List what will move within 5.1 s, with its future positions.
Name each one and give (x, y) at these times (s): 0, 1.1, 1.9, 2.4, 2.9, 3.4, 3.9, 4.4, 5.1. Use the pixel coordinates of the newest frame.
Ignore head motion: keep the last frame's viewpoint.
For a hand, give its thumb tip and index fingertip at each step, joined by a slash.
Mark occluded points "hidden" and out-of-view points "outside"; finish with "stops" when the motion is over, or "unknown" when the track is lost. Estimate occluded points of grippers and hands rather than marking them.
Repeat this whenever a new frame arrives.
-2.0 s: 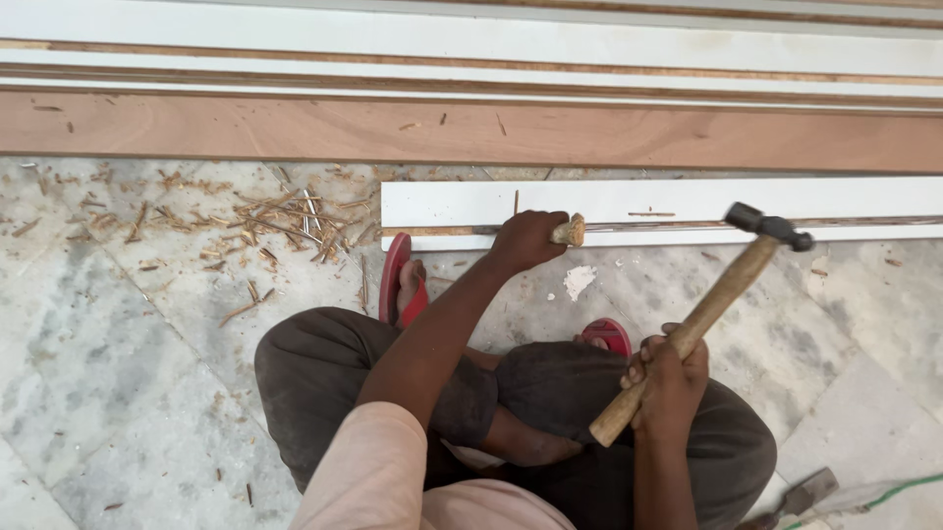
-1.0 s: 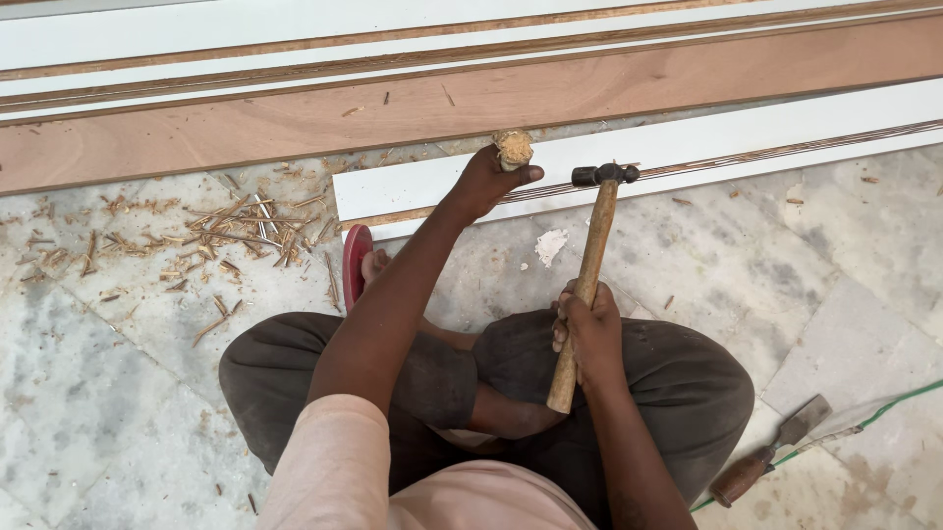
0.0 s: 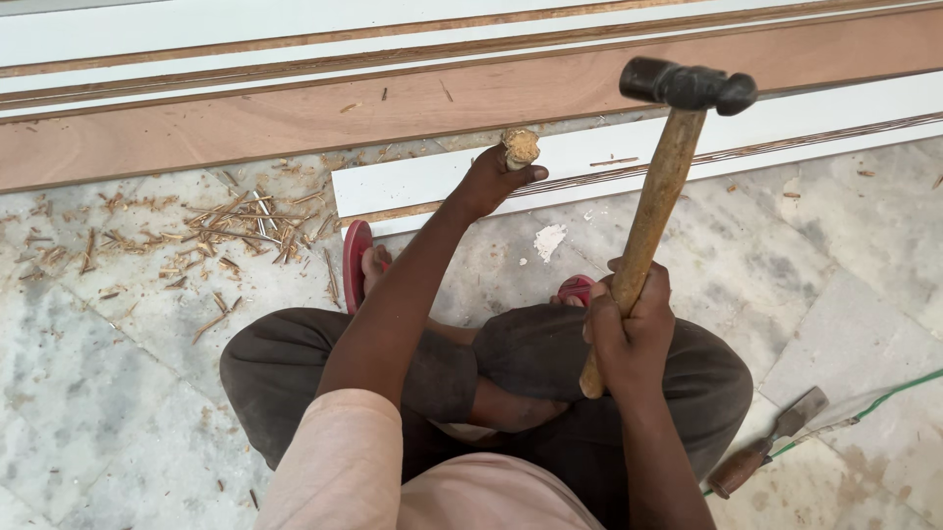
ball-peen hammer with wooden handle: (653, 213) (608, 229) (595, 234) (566, 237) (666, 214) (644, 247) (680, 226) (705, 218) (652, 232)
narrow chisel with pale mushroomed handle: (508, 165) (496, 160) (498, 164) (508, 168) (533, 179) (546, 191) (540, 195) (535, 198) (526, 195)
left hand: (544, 173)/(533, 162) (531, 162)/(517, 161) (533, 170)/(522, 164) (541, 183)/(530, 176) (575, 184)/(553, 157) (589, 193)/(562, 184) (581, 197)/(556, 188) (572, 205)/(551, 192) (556, 202)/(552, 185)
right hand: (597, 288)/(610, 272) (583, 279)/(587, 264) (575, 288)/(579, 268) (571, 287)/(581, 269) (639, 271)/(645, 250) (630, 295)/(629, 283) (647, 285)/(647, 269) (670, 270)/(670, 253) (626, 289)/(627, 273)

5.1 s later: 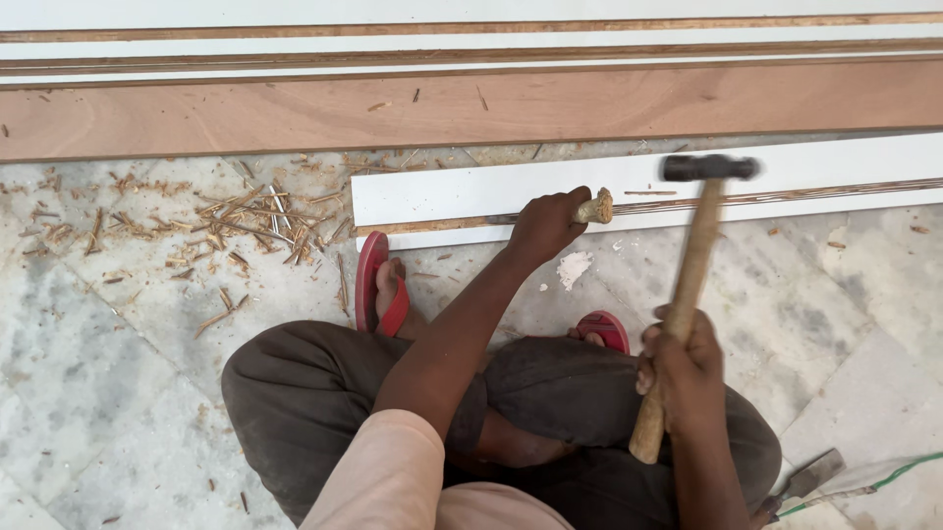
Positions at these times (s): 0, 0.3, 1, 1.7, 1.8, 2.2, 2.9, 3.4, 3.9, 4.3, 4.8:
ball-peen hammer with wooden handle: (690, 280) (642, 302) (652, 299) (626, 311) (658, 293) (691, 294) (674, 287) (661, 274) (673, 266) (661, 287) (706, 278)
narrow chisel with pale mushroomed handle: (554, 213) (548, 211) (543, 210) (519, 217) (518, 213) (540, 174) (548, 181) (551, 177) (567, 187) (565, 205) (568, 217)
left hand: (585, 225)/(583, 206) (580, 225)/(580, 203) (572, 221)/(575, 195) (549, 226)/(549, 206) (548, 224)/(547, 203) (576, 186)/(568, 173) (583, 193)/(575, 176) (586, 193)/(579, 172) (600, 201)/(593, 180) (609, 209)/(596, 197) (597, 222)/(588, 210)
right hand: (653, 337)/(655, 318) (625, 347)/(624, 333) (630, 344)/(630, 329) (610, 342)/(609, 330) (632, 337)/(632, 318) (661, 329)/(661, 313) (647, 328)/(646, 310) (639, 321)/(639, 302) (640, 320)/(641, 302) (639, 336)/(641, 320) (660, 341)/(663, 325)

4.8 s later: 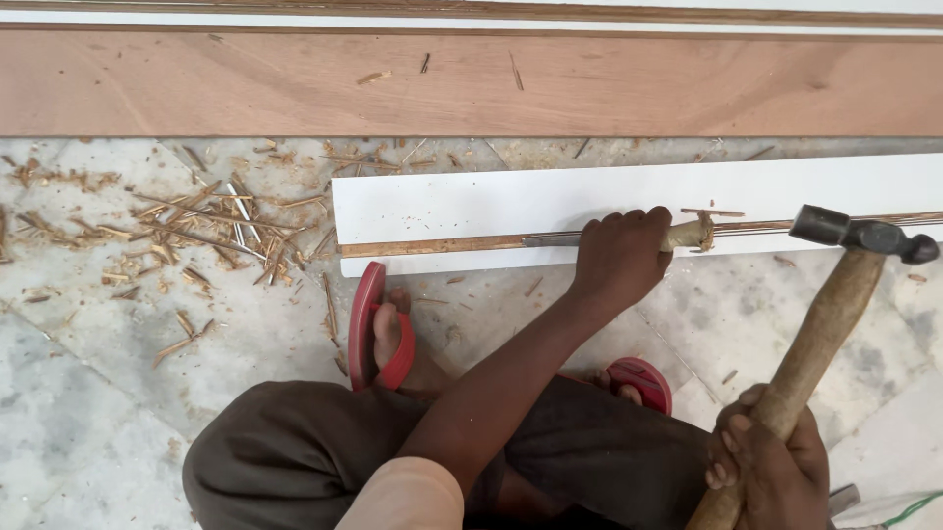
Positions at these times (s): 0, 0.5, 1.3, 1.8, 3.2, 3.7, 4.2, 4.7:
ball-peen hammer with wooden handle: (807, 353) (748, 353) (802, 344) (845, 357) (727, 353) (889, 349) (834, 334) (701, 355)
narrow chisel with pale mushroomed handle: (626, 236) (615, 235) (613, 231) (609, 224) (592, 221) (602, 219) (591, 217) (570, 209)
left hand: (663, 247)/(655, 232) (658, 245)/(647, 233) (653, 246)/(641, 229) (651, 232)/(640, 214) (631, 232)/(623, 217) (641, 231)/(631, 210) (634, 228)/(623, 210) (612, 224)/(602, 208)
right hand: (736, 422)/(738, 397) (711, 419)/(710, 397) (729, 405)/(733, 384) (777, 411)/(783, 390) (700, 403)/(698, 380) (791, 402)/(805, 379) (739, 389)/(749, 367) (678, 389)/(677, 370)

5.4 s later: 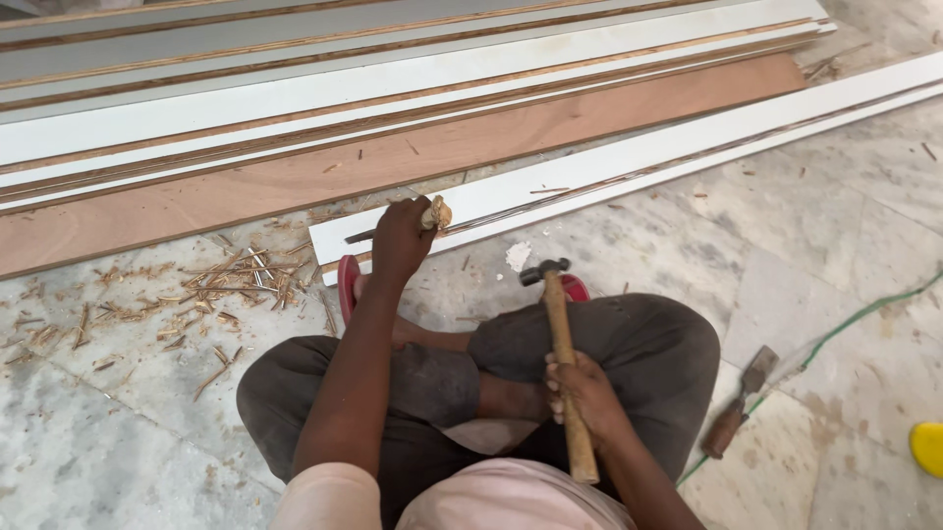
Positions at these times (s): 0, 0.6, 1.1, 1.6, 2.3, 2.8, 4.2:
ball-peen hammer with wooden handle: (563, 353) (524, 392) (517, 379) (540, 268) (528, 267) (504, 281) (504, 283)
narrow chisel with pale mushroomed handle: (404, 224) (428, 257) (412, 255) (373, 253) (378, 252) (388, 239) (354, 209)
long white grooved board: (626, 158) (626, 158) (626, 158) (626, 158) (626, 158) (626, 158) (542, 170)
left hand: (434, 228)/(428, 204) (464, 246)/(451, 222) (452, 248)/(446, 226) (404, 258)/(406, 254) (404, 250)/(404, 251) (425, 224)/(409, 198) (386, 224)/(385, 221)
right hand: (553, 367)/(550, 359) (520, 412)/(515, 410) (515, 399)/(510, 399) (528, 275)/(528, 284) (521, 273)/(518, 282) (496, 284)/(495, 290) (498, 285)/(494, 289)

